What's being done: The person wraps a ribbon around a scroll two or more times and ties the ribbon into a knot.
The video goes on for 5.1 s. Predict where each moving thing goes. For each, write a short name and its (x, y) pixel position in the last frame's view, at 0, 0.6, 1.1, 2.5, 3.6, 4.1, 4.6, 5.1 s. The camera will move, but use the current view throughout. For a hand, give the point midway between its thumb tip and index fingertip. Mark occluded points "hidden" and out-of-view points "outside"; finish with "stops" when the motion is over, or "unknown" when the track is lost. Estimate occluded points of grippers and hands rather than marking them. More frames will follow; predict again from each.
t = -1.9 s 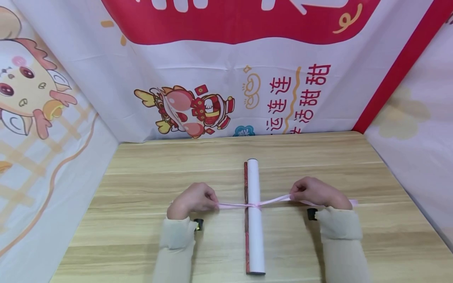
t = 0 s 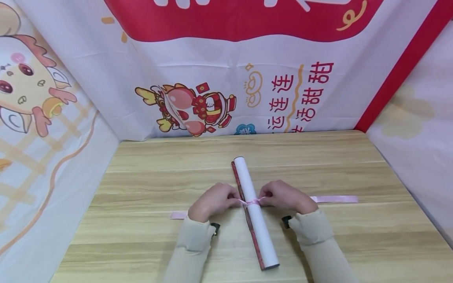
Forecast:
left hand: (237, 203) (232, 205) (226, 205) (244, 185) (240, 182) (241, 185) stops
right hand: (255, 202) (257, 203) (258, 202) (258, 200) (259, 199) (266, 194) (322, 193) (320, 199)

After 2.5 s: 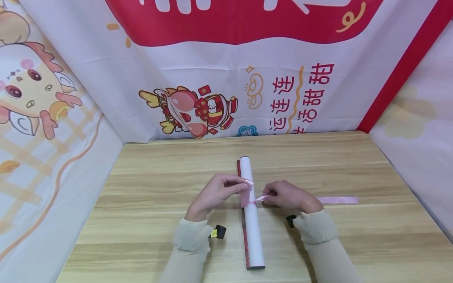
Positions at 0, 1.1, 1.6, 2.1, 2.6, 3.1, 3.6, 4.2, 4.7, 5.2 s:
right hand: (260, 201) (261, 199) (268, 194) (324, 194) (322, 200) (309, 179) (281, 162) (252, 175) (258, 174) (246, 185)

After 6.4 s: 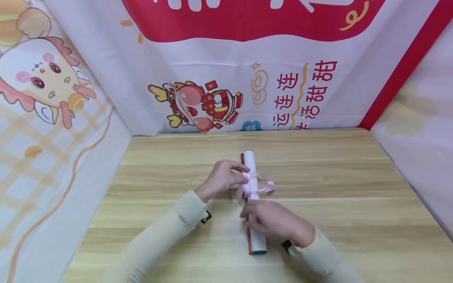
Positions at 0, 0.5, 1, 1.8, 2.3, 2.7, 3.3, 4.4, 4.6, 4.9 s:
pink ribbon: (255, 187) (253, 186) (252, 188) (249, 194) (254, 198) (251, 196) (253, 197) (252, 200) (251, 197) (250, 195)
left hand: (245, 175) (243, 174) (242, 183) (242, 188) (245, 191) stops
right hand: (242, 217) (224, 208) (208, 212) (248, 207) (273, 200) (246, 204) (265, 196) (262, 201) (256, 197) (253, 187)

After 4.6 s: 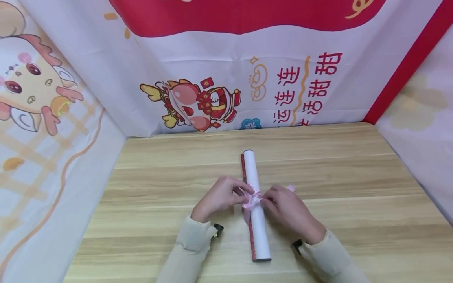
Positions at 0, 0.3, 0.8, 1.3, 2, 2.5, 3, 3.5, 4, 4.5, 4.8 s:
left hand: (248, 196) (247, 196) (247, 195) (246, 195) (245, 195) (242, 191) (238, 185) (234, 188) (244, 186) (253, 189) (252, 191)
right hand: (258, 202) (254, 190) (252, 192) (251, 190) (249, 189) (255, 188) (257, 192) (265, 195) (262, 196) stops

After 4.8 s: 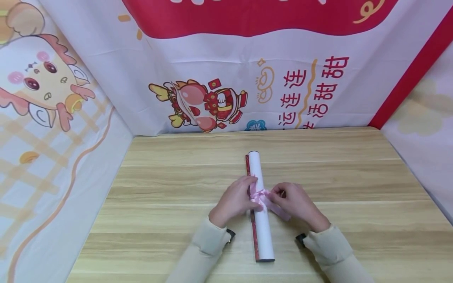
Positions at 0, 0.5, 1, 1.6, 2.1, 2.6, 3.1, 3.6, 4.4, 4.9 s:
left hand: (256, 191) (257, 191) (252, 195) (247, 197) (251, 197) (248, 196) (258, 195) (257, 189) (243, 188) (240, 189)
right hand: (266, 196) (266, 197) (270, 196) (279, 196) (289, 197) (295, 199) (288, 198) (287, 200) (293, 202) (295, 205)

